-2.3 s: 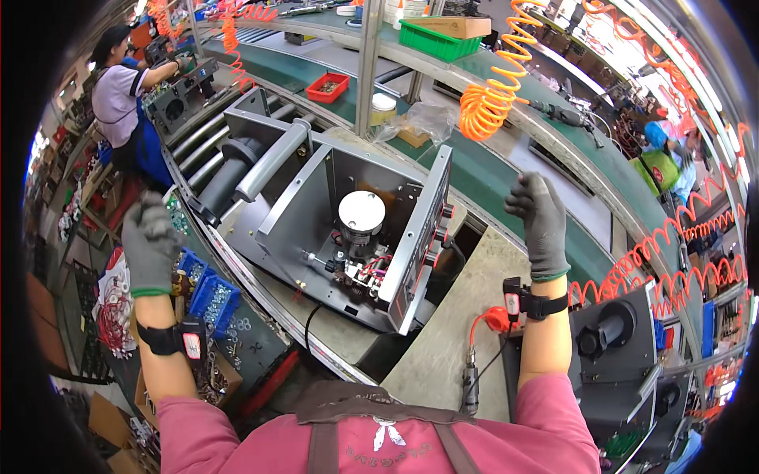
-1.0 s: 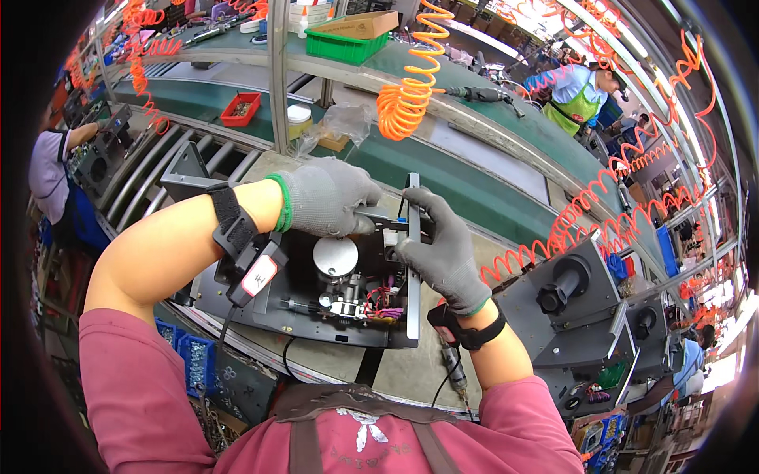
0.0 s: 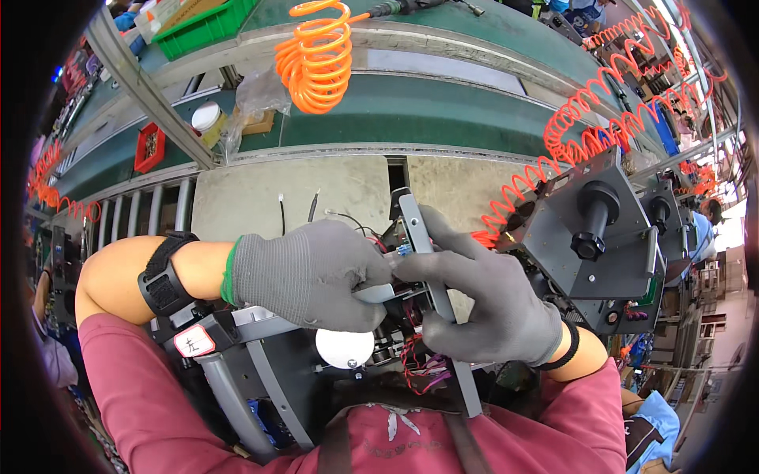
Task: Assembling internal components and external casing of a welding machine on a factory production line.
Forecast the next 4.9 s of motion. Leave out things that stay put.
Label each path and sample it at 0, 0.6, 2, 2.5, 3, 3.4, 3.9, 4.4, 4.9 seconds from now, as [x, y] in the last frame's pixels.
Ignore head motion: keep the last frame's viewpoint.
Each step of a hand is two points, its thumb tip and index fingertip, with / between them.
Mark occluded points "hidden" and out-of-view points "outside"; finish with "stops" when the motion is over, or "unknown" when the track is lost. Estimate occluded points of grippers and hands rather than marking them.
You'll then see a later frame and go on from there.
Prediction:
gray welding machine: [326, 346] [327, 346] [279, 291] stops
silver pneumatic screwdriver: hidden hidden [483, 306] [474, 317] [476, 440] [415, 438] [386, 436] [377, 410] [379, 402]
left hand: [374, 317]/[363, 297] [372, 320]/[356, 298] [434, 459]/[432, 455] [354, 452]/[352, 434] outside outside outside [213, 343]/[193, 275] [344, 240]/[300, 234]
right hand: [437, 315]/[408, 272] [439, 305]/[418, 268] [489, 318]/[481, 318] [476, 331]/[476, 316] outside/[459, 473] outside/[415, 466] outside/[375, 464] [370, 458]/[359, 441] [373, 446]/[361, 438]

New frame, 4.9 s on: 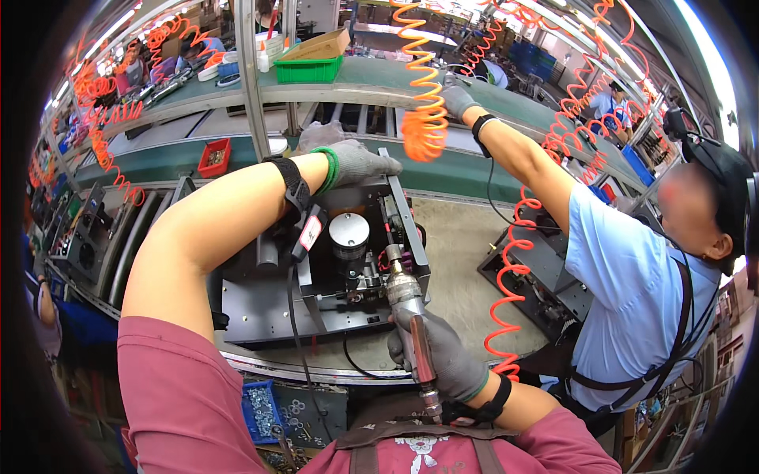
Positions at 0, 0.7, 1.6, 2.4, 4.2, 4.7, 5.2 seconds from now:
gray welding machine: [326, 255] [335, 260] [324, 251] [324, 251] [318, 260] [310, 261] [300, 260]
silver pneumatic screwdriver: [407, 306] [404, 311] [421, 329] [473, 340] [463, 311] [457, 297] [448, 297]
left hand: [399, 167]/[370, 178] [396, 177]/[388, 178] [362, 125]/[369, 125] [421, 305]/[410, 316] [362, 329]/[367, 327] [354, 318]/[362, 319] [340, 313]/[344, 312]
right hand: [405, 314]/[392, 322] [411, 279]/[378, 304] [434, 342]/[416, 329] [485, 353]/[469, 338] [470, 322]/[465, 311] [477, 316]/[458, 294] [464, 316]/[447, 290]

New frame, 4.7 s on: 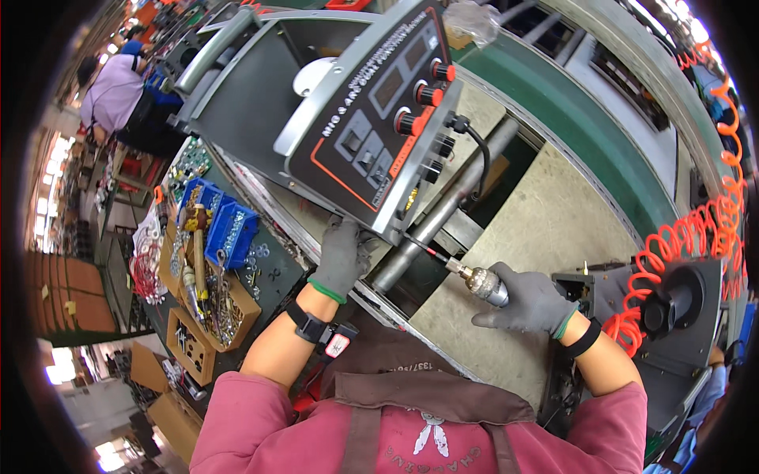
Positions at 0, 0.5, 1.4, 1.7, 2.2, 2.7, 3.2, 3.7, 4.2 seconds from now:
gray welding machine: [338, 118] [338, 114] [355, 110] stops
silver pneumatic screwdriver: [484, 284] [475, 274] [497, 271] [454, 311] [391, 326] [471, 307] stops
left hand: [354, 210]/[365, 218] [347, 196]/[356, 198] [332, 250]/[320, 240] [218, 336]/[218, 334] [218, 304]/[220, 300] [420, 331]/[426, 318] [440, 320]/[438, 319] [423, 399]/[417, 400] [463, 423]/[459, 405]
right hand: [480, 328]/[493, 281] [468, 312]/[486, 265] [485, 293]/[495, 274] [448, 337]/[460, 311] [400, 335]/[392, 313] [450, 337]/[464, 325] outside outside outside

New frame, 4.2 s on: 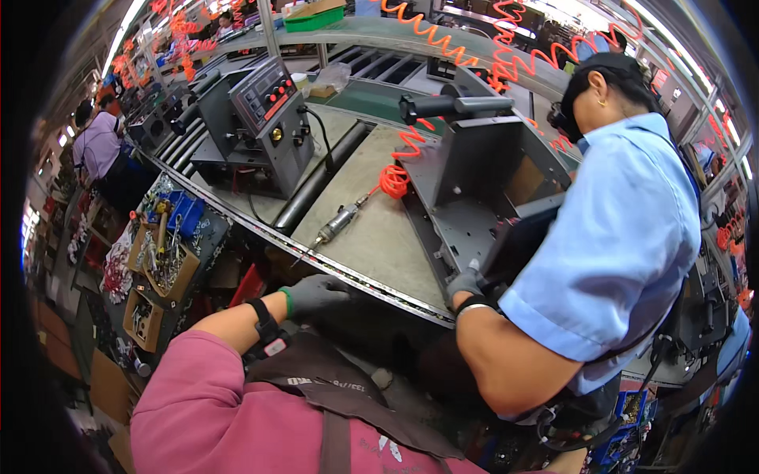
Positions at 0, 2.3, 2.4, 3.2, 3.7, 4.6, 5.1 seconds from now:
gray welding machine: [251, 128] [251, 128] [251, 128] [249, 123] [226, 122] [210, 122] [211, 124]
silver pneumatic screwdriver: [336, 225] [291, 173] [291, 172] [300, 103] [290, 122] [273, 107] [266, 100]
left hand: [347, 298]/[345, 293] [238, 135]/[245, 147] [238, 134]/[246, 145] [273, 154]/[266, 149] [243, 145]/[239, 141] [225, 145]/[222, 144] [226, 145]/[223, 142]
right hand: [571, 421]/[575, 424] [295, 195]/[296, 181] [295, 195]/[295, 181] [297, 129]/[304, 121] [288, 142]/[296, 138] [277, 125]/[284, 121] [269, 114]/[279, 121]

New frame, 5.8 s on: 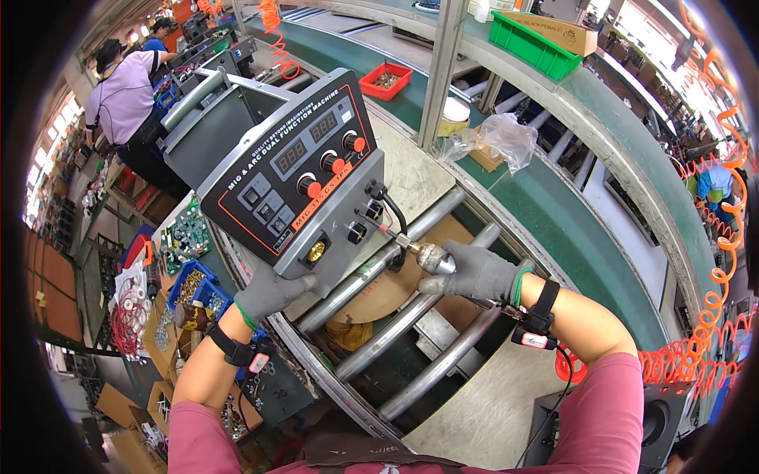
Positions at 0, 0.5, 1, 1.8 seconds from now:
gray welding machine: [282, 180] [283, 180] [292, 185] [298, 175]
silver pneumatic screwdriver: [434, 260] [432, 257] [463, 297] [498, 395]
left hand: [315, 282]/[306, 256] [315, 283]/[311, 252] [277, 288]/[256, 255] [277, 241]/[295, 226]
right hand: [424, 288]/[444, 263] [421, 285]/[445, 259] [464, 316]/[476, 290] [452, 288]/[465, 263]

